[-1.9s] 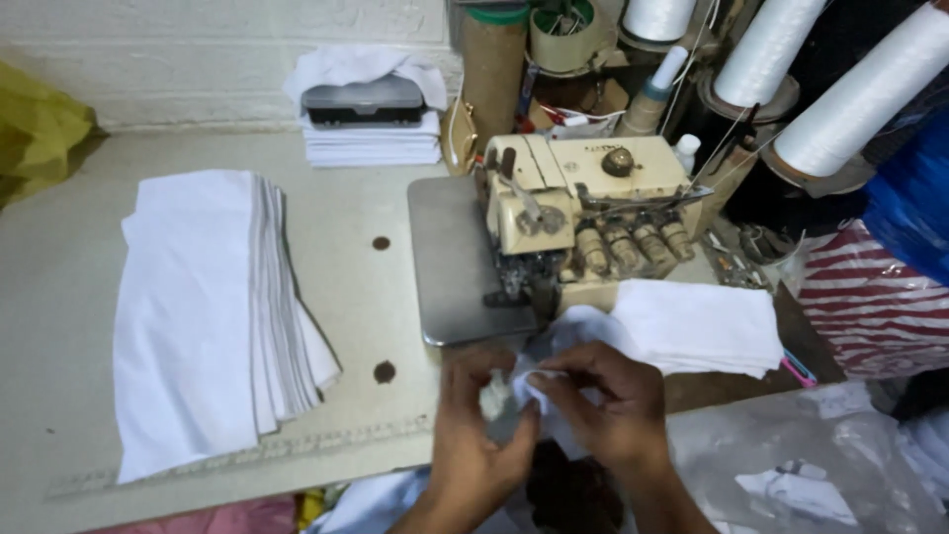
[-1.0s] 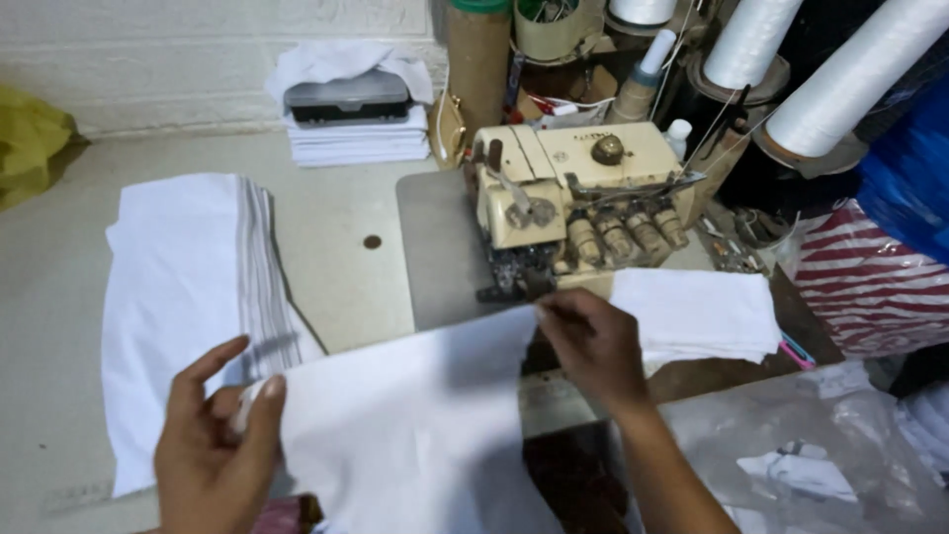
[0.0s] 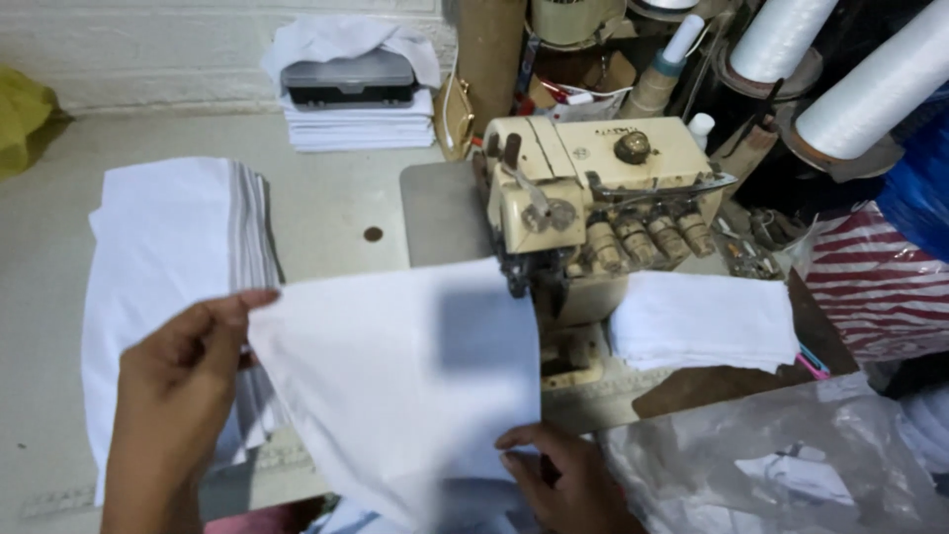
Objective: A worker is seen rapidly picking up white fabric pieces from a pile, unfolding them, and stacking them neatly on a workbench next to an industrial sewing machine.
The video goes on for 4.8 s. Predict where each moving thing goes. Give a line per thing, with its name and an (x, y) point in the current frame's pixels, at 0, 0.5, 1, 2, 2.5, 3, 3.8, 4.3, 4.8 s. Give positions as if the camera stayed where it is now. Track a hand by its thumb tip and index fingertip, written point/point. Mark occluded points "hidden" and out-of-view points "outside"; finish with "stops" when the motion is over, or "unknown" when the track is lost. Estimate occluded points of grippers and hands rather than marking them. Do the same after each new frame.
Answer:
white fabric piece: (418, 386) (407, 303) (357, 412) (486, 406) (482, 441) (469, 387) (452, 353) (485, 375) (452, 383)
left hand: (235, 307)/(268, 301) (233, 232)/(237, 197) (47, 493)/(97, 451) (392, 439)/(384, 441) (417, 437)/(412, 411) (468, 284)/(454, 290) (414, 336)/(415, 328) (454, 426)/(401, 347) (383, 402)/(383, 351)
right hand: (508, 459)/(502, 450) (493, 358)/(485, 326) (521, 361)/(504, 350) (576, 335)/(586, 303) (525, 438)/(540, 397) (529, 392)/(528, 421) (492, 369)/(495, 326) (536, 487)/(506, 444) (500, 500)/(500, 468)

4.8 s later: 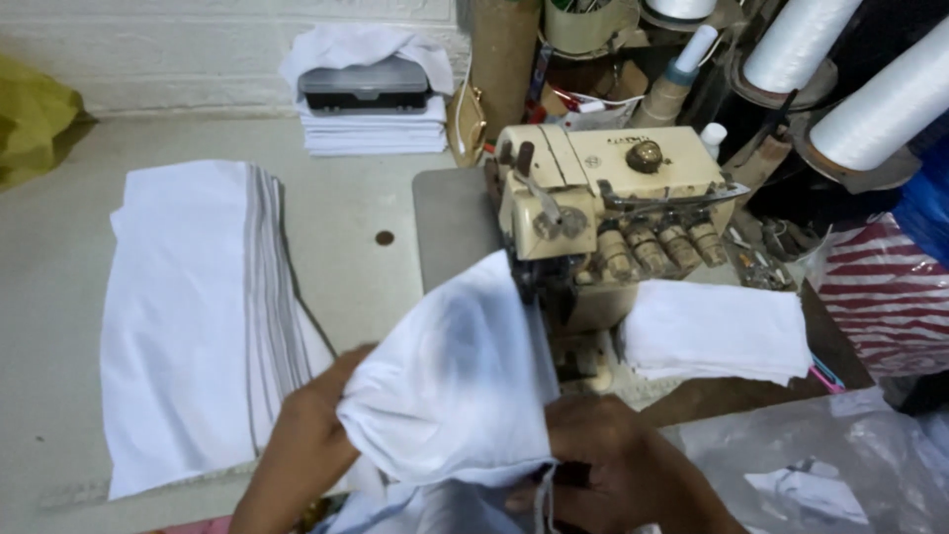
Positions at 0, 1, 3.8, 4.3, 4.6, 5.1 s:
white fabric piece: (457, 386) (449, 348) hidden hidden hidden hidden
left hand: (389, 403)/(390, 354) (346, 434)/(335, 367) (188, 477)/(195, 452) (198, 462)/(209, 436) (199, 452)/(201, 437) (212, 453)/(202, 412)
right hand: (501, 502)/(502, 471) (499, 442)/(513, 404) unknown

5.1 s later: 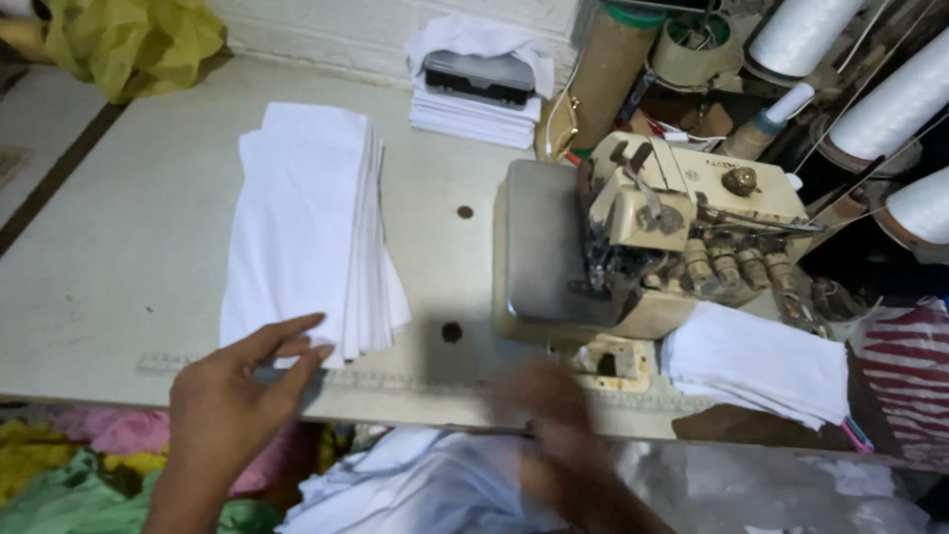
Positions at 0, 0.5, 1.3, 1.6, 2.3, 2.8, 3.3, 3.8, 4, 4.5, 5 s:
white fabric piece: (294, 230) (288, 244) (288, 246) (295, 238) (294, 235) (290, 241) (279, 233) (289, 245) (308, 248) (356, 233) (365, 235)
left hand: (318, 354)/(314, 318) (198, 313)/(189, 317) (301, 362)/(311, 330) (299, 377)/(333, 352) (324, 363)/(326, 355) (326, 365)/(318, 357) (171, 253)/(182, 231) (210, 353)/(170, 333) (235, 355)/(203, 331) (292, 304)/(298, 269) (295, 339)/(329, 305)
right hand: (550, 425)/(554, 437) (375, 356)/(336, 344) (371, 350)/(357, 335) (371, 354)/(358, 333) (368, 357)/(360, 343) (341, 358)/(344, 363) (342, 350)/(357, 338) (373, 301)/(336, 293) (433, 279)/(407, 272) (486, 253)/(467, 241) (494, 248)/(475, 236)

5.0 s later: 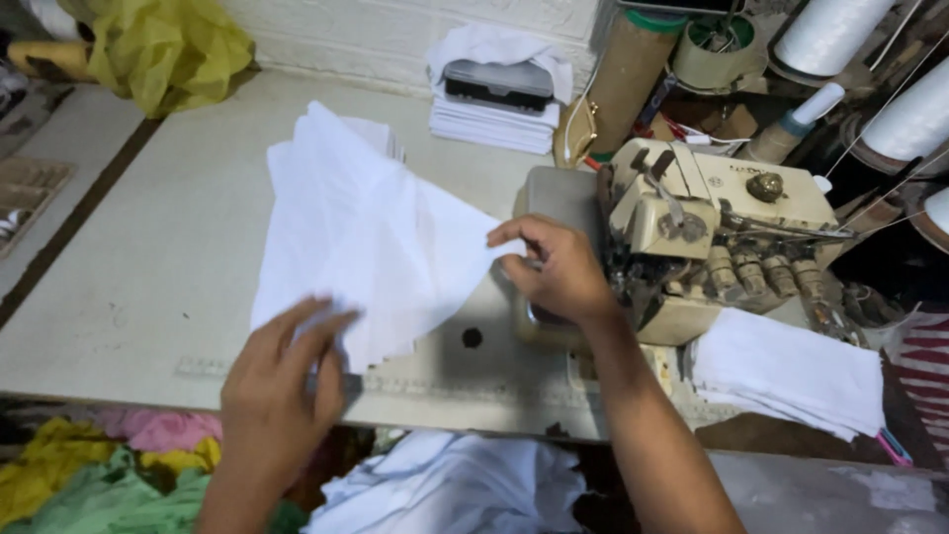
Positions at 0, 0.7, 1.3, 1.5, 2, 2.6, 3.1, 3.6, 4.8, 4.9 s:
white fabric piece: (385, 245) (419, 273) (529, 389) (558, 420) (505, 383) (565, 484) (523, 431) (515, 365) (530, 260) (518, 252)
left hand: (319, 347)/(351, 314) (383, 368)/(371, 344) (369, 385)/(370, 376) (405, 369)/(379, 308) (355, 322)/(343, 283) (282, 417)/(328, 424) (372, 358)/(390, 361) (394, 283)/(413, 281) (404, 194)/(408, 176) (393, 208)/(394, 187)
right hand: (511, 257)/(492, 245) (515, 251)/(497, 239) (728, 325)/(732, 299) (742, 320)/(743, 309) (775, 307)/(803, 303) (922, 465)/(916, 432) (671, 358)/(665, 359) (637, 294)/(635, 292) (594, 321)/(587, 284) (594, 276)/(575, 250)

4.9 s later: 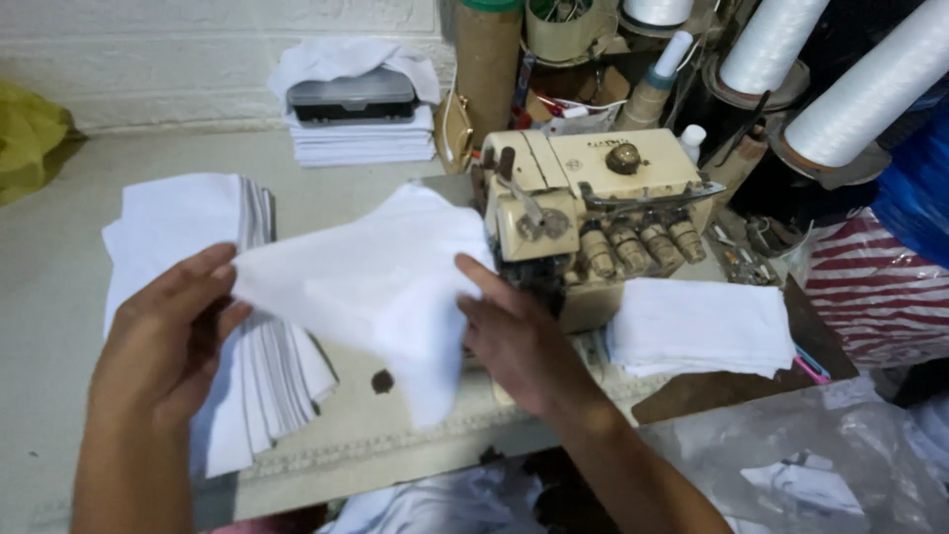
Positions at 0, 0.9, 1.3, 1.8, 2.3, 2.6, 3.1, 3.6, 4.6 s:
white fabric piece: (389, 285) (552, 395) (568, 387) (426, 441) (420, 414) (417, 409) (413, 339) (356, 337) (525, 439)
left hand: (229, 274)/(231, 247) (502, 417)/(521, 364) (504, 431)/(507, 386) (276, 412)/(275, 373) (281, 365)/(314, 351) (278, 350)/(306, 336) (270, 245)/(289, 222) (182, 361)/(188, 321) (415, 474)/(397, 478)
right hand: (464, 296)/(456, 263) (529, 407)/(557, 348) (603, 425)/(606, 412) (560, 332)/(560, 326) (539, 317)/(546, 309) (500, 443)/(496, 433) (495, 411)/(490, 400) (464, 302)/(446, 274) (610, 336)/(612, 329)

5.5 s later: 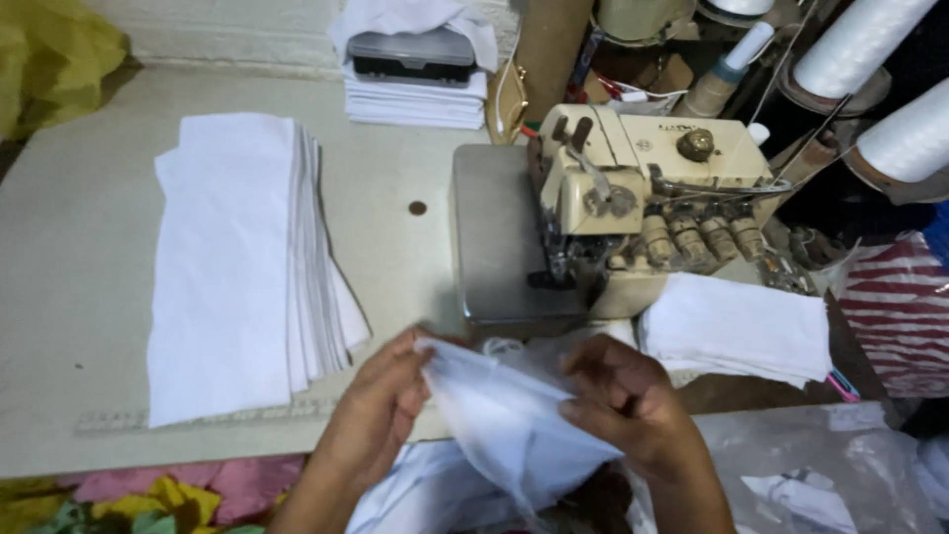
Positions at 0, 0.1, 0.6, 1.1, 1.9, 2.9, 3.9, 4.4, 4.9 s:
white fabric piece: (512, 418) (501, 404) (505, 341) (508, 321) (503, 357) (483, 298) (489, 300) (474, 353) (488, 459)
left hand: (435, 356)/(452, 348) (444, 318)/(448, 340) (534, 223)/(527, 216) (461, 332)/(462, 330) (427, 378)/(426, 339) (399, 389)/(407, 344) (407, 408)/(396, 342) (441, 466)/(467, 452) (403, 522)/(433, 469)
right hand: (563, 406)/(569, 375) (558, 401)/(563, 383) (581, 331)/(580, 356) (540, 364)/(541, 322) (561, 483)/(629, 476) (533, 372)/(555, 357) (529, 360)/(555, 333) (478, 382)/(467, 339) (558, 428)/(553, 396)

